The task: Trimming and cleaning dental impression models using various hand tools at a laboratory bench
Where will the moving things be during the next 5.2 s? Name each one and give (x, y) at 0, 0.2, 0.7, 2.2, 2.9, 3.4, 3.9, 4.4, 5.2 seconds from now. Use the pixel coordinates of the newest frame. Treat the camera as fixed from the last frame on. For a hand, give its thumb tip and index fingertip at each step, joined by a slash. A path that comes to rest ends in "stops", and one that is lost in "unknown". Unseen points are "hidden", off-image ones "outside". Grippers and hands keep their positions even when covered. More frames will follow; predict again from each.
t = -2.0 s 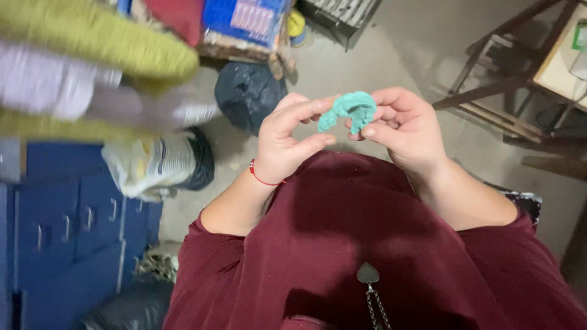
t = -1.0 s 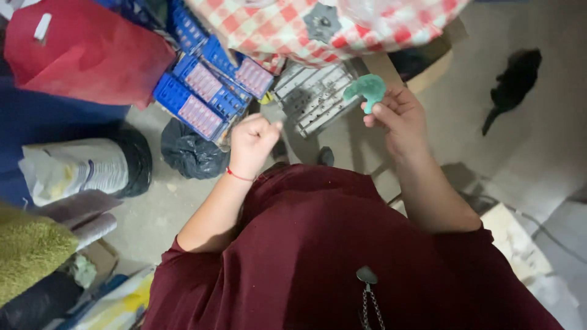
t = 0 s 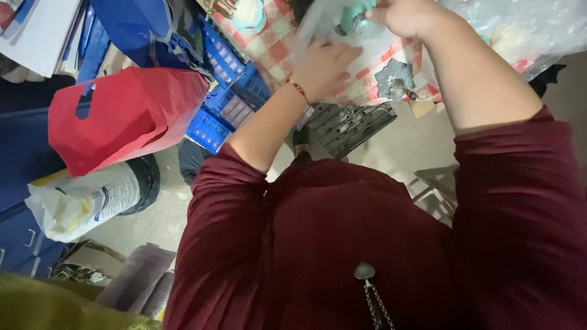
translucent white plastic bag: (353, 39) (350, 41) (368, 41) hidden hidden hidden hidden hidden hidden
left hand: (344, 70)/(359, 48) (332, 52)/(338, 37) (333, 45)/(338, 7) outside outside outside outside outside outside
right hand: (367, 12)/(380, 12) (369, 26)/(375, 21) (400, 15)/(408, 28) (245, 326)/(235, 328) outside outside outside outside outside

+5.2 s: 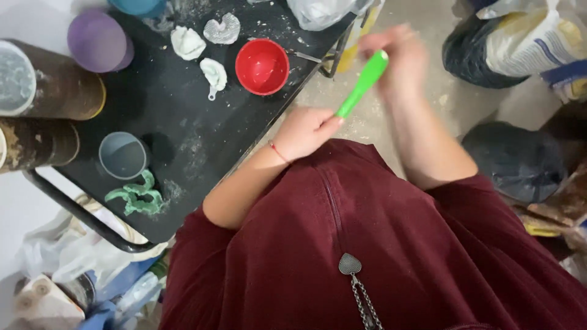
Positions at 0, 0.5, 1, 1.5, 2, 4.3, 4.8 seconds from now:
green plastic spatula: (361, 85) (200, 120) (203, 128) (203, 128) (203, 128) hidden hidden
left hand: (339, 120)/(321, 131) (230, 149)/(220, 142) (220, 150)/(197, 137) (300, 105)/(301, 97) (490, 26)/(487, 0) outside outside
right hand: (396, 26)/(386, 33) (380, 70)/(385, 60) (329, 73)/(326, 79) (389, 81)/(417, 43) outside unknown

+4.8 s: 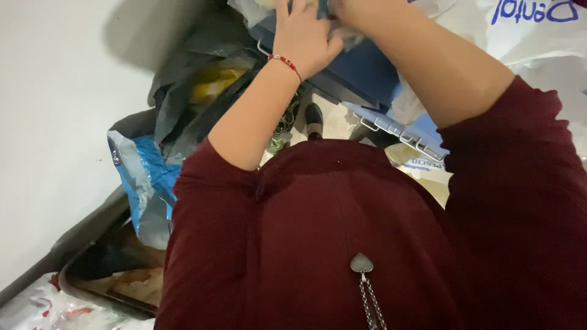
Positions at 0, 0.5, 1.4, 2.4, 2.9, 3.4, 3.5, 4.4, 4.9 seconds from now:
clear plastic bag: (316, 16) (316, 5) (345, 26) (346, 49) (346, 49) hidden hidden hidden hidden
light blue dental cast: hidden hidden (383, 8) (340, 141) (246, 303) outside outside outside outside
left hand: (341, 30)/(330, 31) (335, 24)/(325, 44) (333, 14)/outside (336, 171)/(330, 114) (265, 328)/(210, 300) outside outside outside outside

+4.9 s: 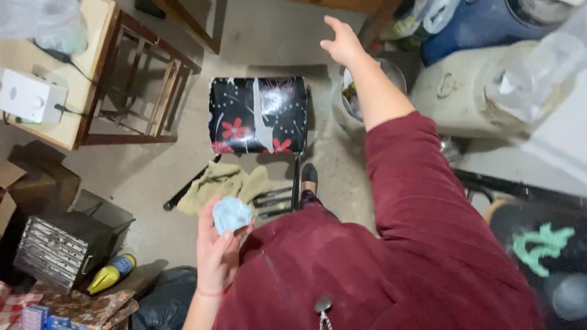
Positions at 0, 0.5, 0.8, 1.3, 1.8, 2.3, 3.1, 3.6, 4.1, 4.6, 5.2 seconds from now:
light blue dental cast: (232, 215) (235, 184) (236, 180) (238, 183) (245, 193) (286, 243) outside outside outside outside outside
wooden tool drawer: hidden (312, 19) (305, 54) (308, 48) (308, 48) (308, 48) (308, 48) hidden hidden hidden hidden
metal pliers: hidden hidden hidden hidden hidden (366, 309) outside outside outside outside outside
left hand: (230, 232)/(219, 200) (230, 195)/(223, 173) (233, 192)/(223, 172) (236, 196)/(225, 175) (247, 202)/(232, 178) (287, 248)/(302, 233) outside outside outside outside outside
right hand: (323, 41)/(326, 16) (307, 49)/(308, 30) (298, 99)/(300, 81) (305, 55)/(301, 57) unknown

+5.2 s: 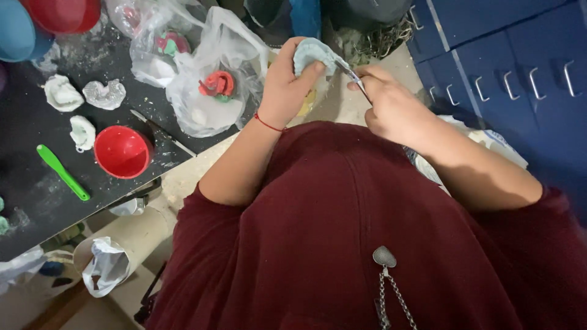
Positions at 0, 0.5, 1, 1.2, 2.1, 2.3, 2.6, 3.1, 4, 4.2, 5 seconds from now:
light blue dental cast: (315, 56) (321, 65) (321, 69) (312, 60) (316, 72) (316, 69) (320, 76) (316, 67) (313, 68) (319, 71) (322, 87)
metal pliers: (353, 77) (353, 85) (350, 81) (350, 81) (359, 60) (356, 87) (353, 88) (352, 83) (348, 82) (354, 83) (352, 91)
left hand: (320, 64)/(316, 49) (325, 75)/(321, 59) (323, 76)/(322, 58) (316, 66)/(313, 52) (324, 82)/(317, 64) (325, 80)/(324, 63) (325, 88)/(327, 73) (327, 78)/(322, 62) (315, 67)/(317, 58) (323, 70)/(323, 68) (327, 89)/(318, 88)
right hand: (378, 110)/(357, 87) (375, 122)/(355, 101) (372, 115)/(357, 106) (374, 118)/(352, 99) (370, 96)/(340, 79) (374, 116)/(340, 84) (371, 119)/(343, 96) (367, 116)/(337, 90) (363, 115)/(343, 96) (371, 114)/(348, 100) (371, 115)/(350, 107)

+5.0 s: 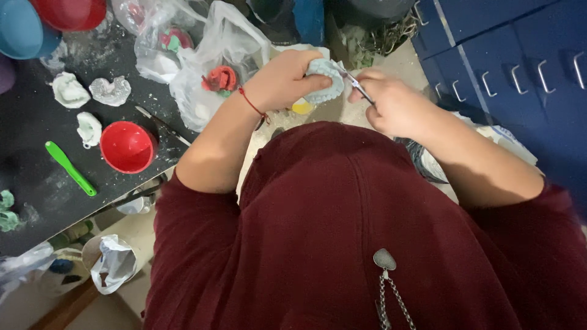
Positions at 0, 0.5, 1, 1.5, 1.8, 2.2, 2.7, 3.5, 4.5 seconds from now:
light blue dental cast: (325, 80) (324, 85) (324, 85) (313, 47) (297, 34) (330, 31) (322, 37) (313, 42) (311, 39)
metal pliers: (355, 83) (353, 81) (349, 79) (342, 49) (366, 10) (389, 30) (387, 47) (372, 59) (371, 59)
left hand: (330, 81)/(320, 81) (328, 87)/(322, 85) (330, 87)/(321, 85) (317, 42)/(316, 43) (302, 27)/(299, 30) (336, 47)/(329, 8) (333, 52)/(323, 13) (322, 56)/(320, 19) (319, 50)/(317, 21)
right hand: (374, 108)/(353, 100) (375, 101)/(361, 92) (371, 99)/(358, 97) (355, 55)/(356, 43) (395, 18)/outside (345, 65)/(356, 44) (403, 84)/(375, 48) (403, 54)/(392, 43) (407, 57)/(402, 55)

